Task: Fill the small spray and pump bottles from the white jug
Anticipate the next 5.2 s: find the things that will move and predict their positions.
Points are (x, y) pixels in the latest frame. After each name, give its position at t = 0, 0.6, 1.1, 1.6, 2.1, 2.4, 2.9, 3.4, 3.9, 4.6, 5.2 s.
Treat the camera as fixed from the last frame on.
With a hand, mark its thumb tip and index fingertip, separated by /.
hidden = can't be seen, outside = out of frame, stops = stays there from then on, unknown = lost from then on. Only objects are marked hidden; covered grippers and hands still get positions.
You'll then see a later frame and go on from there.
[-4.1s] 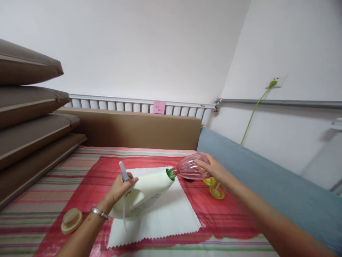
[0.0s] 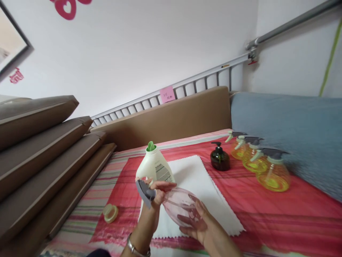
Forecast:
clear pink bottle: (181, 207) (177, 214) (175, 229) (172, 224) (174, 224) (172, 224) (172, 226) (172, 229) (172, 227) (174, 236) (168, 223)
grey and pink spray trigger head: (145, 192) (138, 187) (138, 191) (137, 186) (139, 184) (140, 182) (141, 183) (137, 189) (134, 188) (140, 189) (134, 187)
left hand: (165, 190)/(168, 185) (151, 190)/(161, 186) (155, 203)/(161, 202) (150, 189)/(157, 198) (150, 183)/(157, 194) (150, 182)/(157, 194) (152, 186)/(160, 197) (153, 186)/(160, 196) (151, 184)/(158, 196) (160, 189)/(165, 196) (152, 183)/(158, 190)
right hand: (195, 199)/(189, 194) (191, 226)/(185, 196) (191, 215)/(175, 221) (186, 220)/(176, 210) (191, 209)/(174, 212) (189, 211)/(176, 212) (186, 214)/(173, 221) (188, 214)/(170, 223) (188, 213)/(170, 215) (188, 213)/(161, 236) (190, 224)/(177, 207)

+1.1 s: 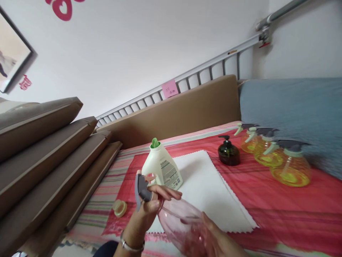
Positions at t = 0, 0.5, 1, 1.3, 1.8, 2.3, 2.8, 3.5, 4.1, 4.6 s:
clear pink bottle: (183, 226) (179, 220) (181, 221) (180, 220) (179, 222) (180, 225) (179, 223) (182, 232) (175, 219) (178, 225)
grey and pink spray trigger head: (142, 188) (141, 183) (144, 181) (144, 180) (145, 181) (141, 186) (139, 186) (145, 186) (139, 184) (142, 185)
left hand: (160, 201)/(167, 200) (154, 186)/(162, 196) (154, 180)/(162, 191) (154, 180)/(162, 191) (157, 183)/(166, 194) (157, 183)/(166, 193) (155, 181)/(163, 193) (165, 187)/(170, 194) (157, 180)/(163, 187) (162, 182)/(170, 191)
right hand: (198, 212)/(182, 217) (194, 217)/(183, 207) (198, 206)/(180, 208) (196, 208)/(183, 208) (193, 211)/(180, 217) (196, 211)/(177, 219) (195, 210)/(177, 211) (195, 210)/(168, 232) (198, 221)/(184, 203) (194, 223)/(179, 210)

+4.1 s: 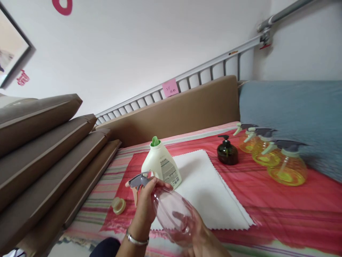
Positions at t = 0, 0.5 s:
left hand: (157, 178)/(163, 184) (163, 180)/(170, 188)
right hand: (197, 217)/(183, 201) (193, 219)/(178, 207)

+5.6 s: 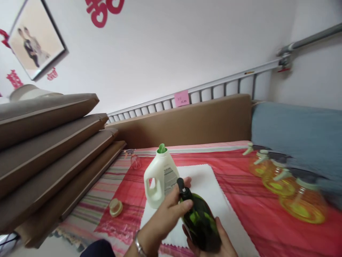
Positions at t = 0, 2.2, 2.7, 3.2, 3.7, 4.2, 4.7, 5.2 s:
white detergent jug: (162, 178) (164, 178) (163, 200) (168, 199) stops
dark green bottle: hidden hidden (237, 202) (235, 178) (229, 170) (226, 164) (219, 160) (197, 158)
black pump head: (183, 188) (149, 175) (147, 186) (157, 183) (157, 184) stops
left hand: (195, 202)/(191, 182) (150, 178)/(150, 168) (147, 189)/(154, 174) (154, 186)/(163, 173) (152, 188)/(164, 174) stops

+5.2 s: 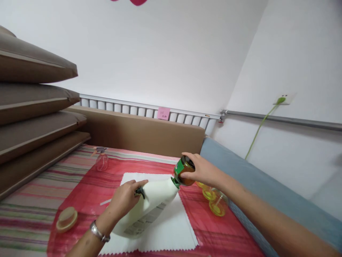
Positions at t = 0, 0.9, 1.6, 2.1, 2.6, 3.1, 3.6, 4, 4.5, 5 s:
white detergent jug: (148, 206) (149, 205) (139, 180) (144, 178) (161, 176) stops
dark green bottle: (185, 171) (183, 172) (201, 193) (180, 203) (162, 223) (166, 224) (166, 222) (168, 220) (166, 222) (164, 230)
black pump head: (140, 192) (139, 194) (118, 179) (127, 177) (118, 176) (141, 182) (150, 191) (150, 197) (147, 196) (151, 197)
left hand: (134, 194)/(146, 181) (132, 198)/(146, 183) (124, 179)/(123, 166) (134, 178)/(130, 167) (125, 166)/(123, 162) (149, 172)/(145, 167) (157, 181)/(154, 177) (157, 187)/(159, 190) (159, 189)/(156, 185) (161, 191)/(161, 190)
right hand: (182, 174)/(182, 155) (182, 178)/(179, 155) (210, 188)/(204, 185) (188, 198)/(177, 197) (172, 212)/(161, 213) (177, 215)/(166, 213) (177, 212)/(165, 211) (180, 228)/(169, 209) (179, 230)/(169, 209) (174, 218)/(158, 239)

